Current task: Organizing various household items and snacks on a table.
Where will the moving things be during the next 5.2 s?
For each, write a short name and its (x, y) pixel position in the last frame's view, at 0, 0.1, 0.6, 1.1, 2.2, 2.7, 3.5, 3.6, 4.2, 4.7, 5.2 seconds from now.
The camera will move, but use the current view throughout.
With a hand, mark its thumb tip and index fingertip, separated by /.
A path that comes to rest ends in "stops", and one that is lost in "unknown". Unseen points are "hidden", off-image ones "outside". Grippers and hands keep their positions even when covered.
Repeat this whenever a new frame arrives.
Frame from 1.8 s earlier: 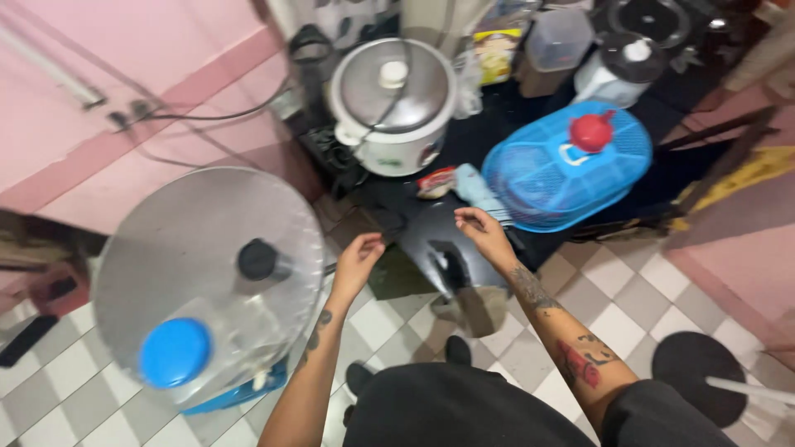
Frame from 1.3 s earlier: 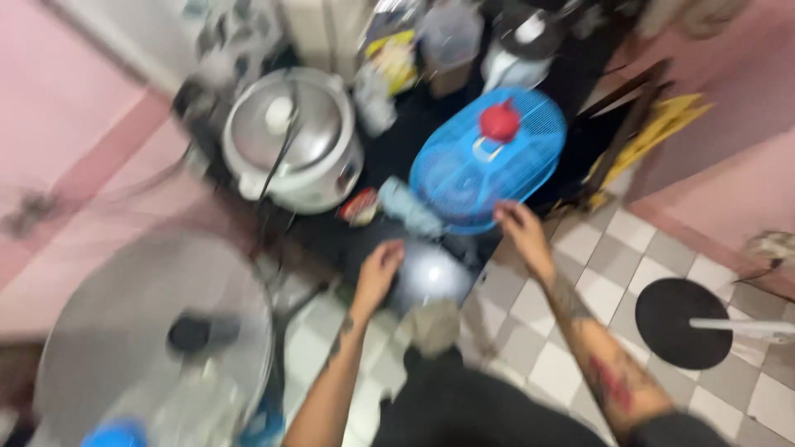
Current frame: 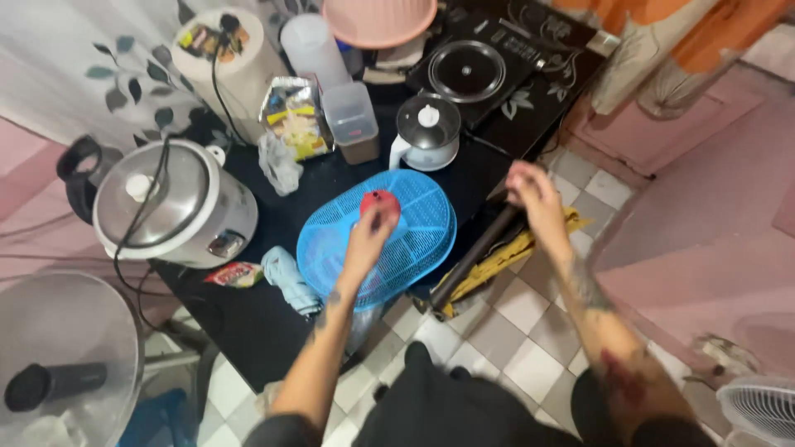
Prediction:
white electric pot with glass lid: (427, 133) (427, 133) (446, 120) (446, 133) (307, 220) (180, 363) outside outside outside outside outside
left hand: (394, 219)/(390, 206) (403, 190)/(395, 168) (428, 143)/(409, 117) (428, 148)/(415, 141) (265, 291)/(242, 279) outside outside outside outside outside outside
right hand: (519, 179)/(514, 168) (523, 145)/(520, 132) (497, 86)/(492, 89) (481, 91)/(475, 106) (347, 192)/(340, 186) (189, 333)/(198, 321) outside outside outside outside outside

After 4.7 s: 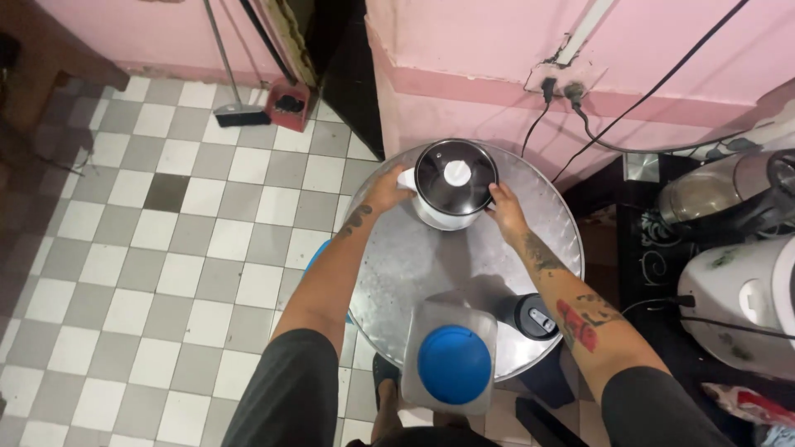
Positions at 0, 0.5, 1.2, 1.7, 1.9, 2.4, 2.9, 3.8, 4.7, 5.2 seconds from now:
white electric pot with glass lid: (453, 184) (450, 188) (474, 203) stops
glass kettle with black handle: (727, 192) (727, 192) (727, 192) (727, 192) (727, 192) (727, 192) (784, 205) (793, 196) (674, 232) (690, 336)
round black kettle base with cord: hidden hidden hidden hidden hidden hidden hidden (719, 217) (739, 201) (666, 229)
left hand: (415, 196)/(409, 172) (411, 204)/(401, 176) (555, 345)/(561, 320) outside/(692, 442) outside (697, 303)/(693, 286) (639, 226)/(636, 211) (705, 207)/(683, 208) (734, 129)/(730, 146) (643, 182)/(642, 193)
right hand: (493, 183)/(488, 176) (514, 201)/(518, 188) (698, 385)/(695, 362) outside outside outside (768, 249)/(791, 245) (775, 238)/outside (688, 288)/(698, 283) (737, 430)/(745, 416)

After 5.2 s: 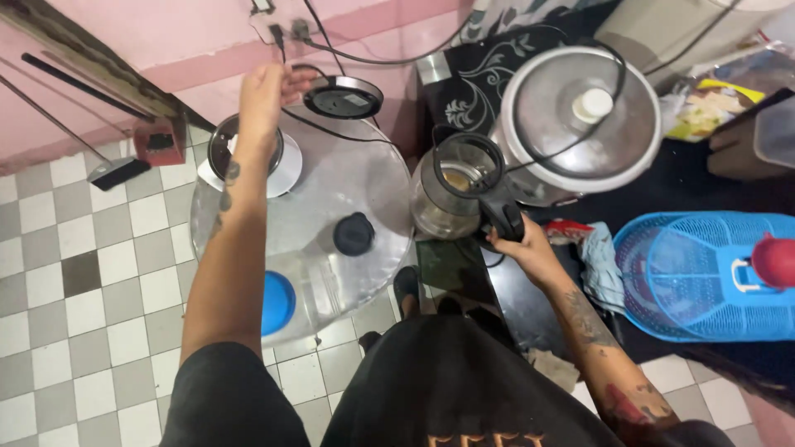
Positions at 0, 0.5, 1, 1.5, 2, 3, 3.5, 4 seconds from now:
glass kettle with black handle: (458, 186) (538, 269) (580, 300) (526, 291) stops
round black kettle base with cord: (343, 98) (365, 148) (370, 158) (385, 120) (407, 144) (287, 87) (316, 162) (315, 159)
left hand: (284, 64)/(297, 75) (332, 121)/(337, 125) (342, 126)/(344, 132) (358, 89)/(363, 93) (406, 161)/(409, 165) (256, 102)/(261, 103) (311, 177)/(314, 181) (298, 180)/(301, 158)
right hand: (495, 244)/(497, 230) (574, 343)/(577, 326) (584, 367)/(595, 354) (634, 362)/(662, 362) (412, 105)/(387, 145) (396, 160)/(401, 161) (381, 99)/(387, 114) (393, 134)/(397, 136)

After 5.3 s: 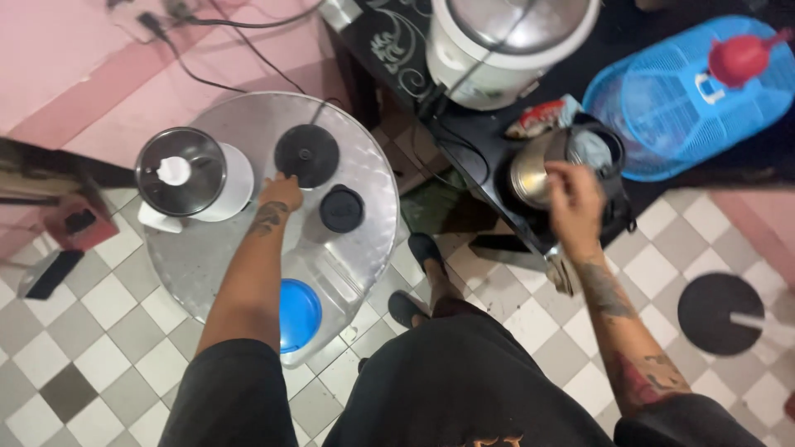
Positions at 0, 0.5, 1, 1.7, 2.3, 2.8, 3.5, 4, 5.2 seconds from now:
glass kettle with black handle: (562, 165) (562, 165) (576, 156) (569, 136) (330, 100) (294, 128) (298, 135) (253, 114) (254, 96)
clear water jug with blue lid: (306, 310) (306, 310) (306, 310) (306, 310) (306, 310) (306, 310) (306, 310) (306, 310) (283, 278)
left hand: (293, 190)/(294, 177) (298, 201)/(293, 173) (462, 116)/(466, 93) (520, 120)/(528, 108) (244, 89)/(269, 83) (220, 127)/(239, 124) (269, 139)/(248, 129) (216, 114)/(201, 112) (227, 298)/(219, 279)
right hand: (552, 176)/(551, 166) (614, 187)/(633, 181) (608, 188)/(592, 200) (649, 172)/(631, 183) (375, 76)/(383, 101) (325, 89)/(340, 119) (325, 104)/(339, 129) (270, 74)/(289, 98) (301, 266)/(303, 235)

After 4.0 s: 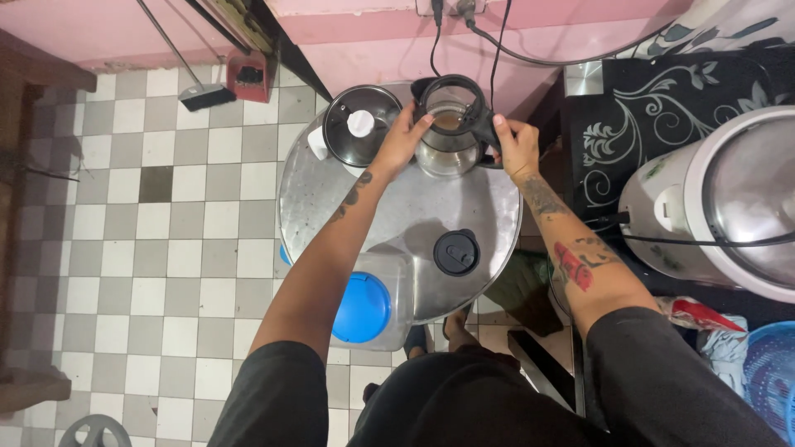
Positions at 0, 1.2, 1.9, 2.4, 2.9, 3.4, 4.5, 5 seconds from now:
clear water jug with blue lid: (365, 303) (381, 266) (386, 261) (381, 272) stops
red and white salt packet: (698, 313) (698, 313) (698, 313) (698, 313) (698, 313) (698, 313) (783, 393) (709, 378)
left hand: (429, 115)/(415, 99) (338, 265)/(335, 235) (338, 258)/(336, 232) (472, 361)/(482, 341) (603, 431)/(609, 418) (679, 347)/(685, 330) outside (732, 419)/(716, 398)
right hand: (496, 114)/(491, 138) (406, 283)/(418, 251) (420, 285)/(430, 258) (593, 378)/(583, 360) outside outside (783, 421)/(765, 390) (730, 403)/(715, 383)

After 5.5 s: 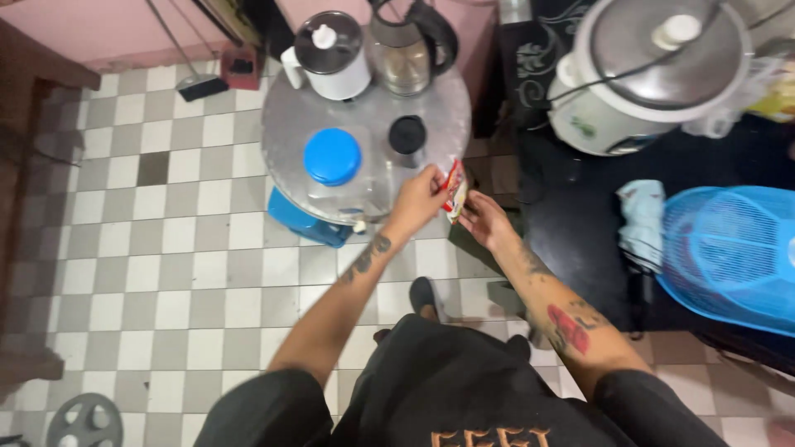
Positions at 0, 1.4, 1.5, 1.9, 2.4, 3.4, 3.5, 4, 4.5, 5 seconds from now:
red and white salt packet: (455, 190) (378, 184) stops
blue oval mesh food cover: (733, 261) (733, 261) (733, 261) (733, 261) (780, 264) (749, 233) (763, 234) (773, 245) stops
left hand: (448, 195)/(443, 188) (543, 242)/(555, 218) (582, 262)/(596, 240) (698, 325)/(710, 307) (768, 333)/outside outside outside outside outside outside
right hand: (474, 195)/(469, 191) (614, 249)/(608, 239) (666, 279)/(659, 268) outside outside outside outside outside outside outside

